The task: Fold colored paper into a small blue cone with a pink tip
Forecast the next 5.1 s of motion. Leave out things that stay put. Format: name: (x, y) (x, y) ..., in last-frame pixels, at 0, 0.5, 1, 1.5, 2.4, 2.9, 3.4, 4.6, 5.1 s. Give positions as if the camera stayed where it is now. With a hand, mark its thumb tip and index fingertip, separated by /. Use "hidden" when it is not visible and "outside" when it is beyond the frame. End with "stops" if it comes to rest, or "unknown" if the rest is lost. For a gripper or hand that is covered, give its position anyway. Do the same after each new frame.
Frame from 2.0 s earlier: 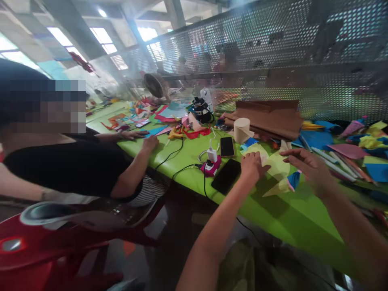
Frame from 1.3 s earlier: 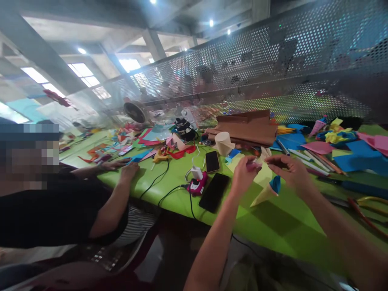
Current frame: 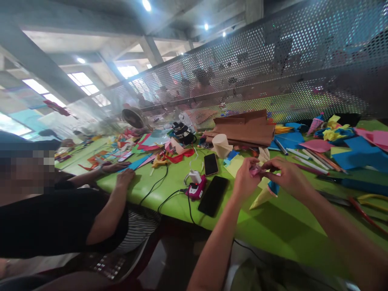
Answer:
small pink paper sheet: (255, 172) (258, 174) (259, 173) (260, 174) (243, 167) (234, 164) stops
left hand: (261, 174)/(258, 163) (261, 179)/(262, 162) (261, 181)/(263, 164) (263, 182)/(265, 164) (249, 160)/(245, 155) (262, 157)/(260, 154) (257, 151)/(256, 155) (257, 154)/(255, 158) (289, 177)/(297, 177)
right hand: (263, 172)/(261, 171) (264, 175)/(261, 173) (264, 177)/(264, 176) (266, 180)/(266, 178) (275, 158)/(264, 160) (275, 158)/(262, 161) (275, 159)/(263, 157) (269, 163)/(262, 159) (286, 153)/(275, 139)

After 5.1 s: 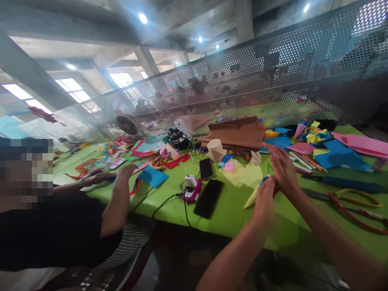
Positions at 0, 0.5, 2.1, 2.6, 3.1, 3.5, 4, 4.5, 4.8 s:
yellow paper cone with blue top and pink tip: (255, 195) (255, 195) (255, 195) (255, 195) (255, 195) (260, 190) (268, 185) stops
thin rolled pink paper strip: hidden hidden (258, 180) (260, 179) (265, 182) (270, 184) (275, 186) stops
left hand: (275, 175)/(283, 176) (264, 173)/(286, 169) (259, 181)/(258, 183) (262, 183)/(262, 177) (253, 187)/(251, 179) (263, 198)/(258, 194) (277, 198)/(263, 178) (282, 200)/(268, 182) (281, 200)/(268, 185)
right hand: (272, 154)/(263, 143) (263, 165)/(262, 144) (264, 171)/(261, 164) (261, 181)/(263, 179) (273, 180)/(274, 180) (281, 185)/(281, 183) (278, 188)/(277, 188) (277, 188)/(276, 188) (277, 190)/(279, 192)

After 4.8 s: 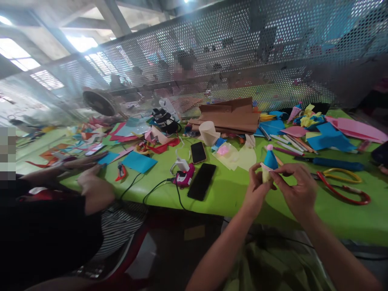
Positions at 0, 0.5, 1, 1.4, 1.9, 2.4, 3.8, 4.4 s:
yellow paper cone with blue top and pink tip: (268, 167) (266, 170) (266, 170) (264, 170) (262, 171) (260, 171) (253, 169) (257, 176)
thin rolled pink paper strip: (269, 169) (263, 170) (263, 171) (262, 171) (262, 171) (261, 171) (258, 171) (260, 180)
left hand: (277, 181)/(264, 166) (264, 170)/(261, 171) (263, 169)/(260, 170) (261, 168)/(260, 171) (261, 170)/(259, 172) (259, 168)/(258, 171) (252, 167)/(257, 166) (257, 166)/(262, 165)
right hand: (273, 171)/(275, 173) (271, 177)/(269, 176) (274, 181)/(270, 175) (275, 183)/(270, 175) (274, 182)/(268, 175) (272, 183)/(265, 171) (272, 186)/(267, 171) (268, 183)/(268, 165)

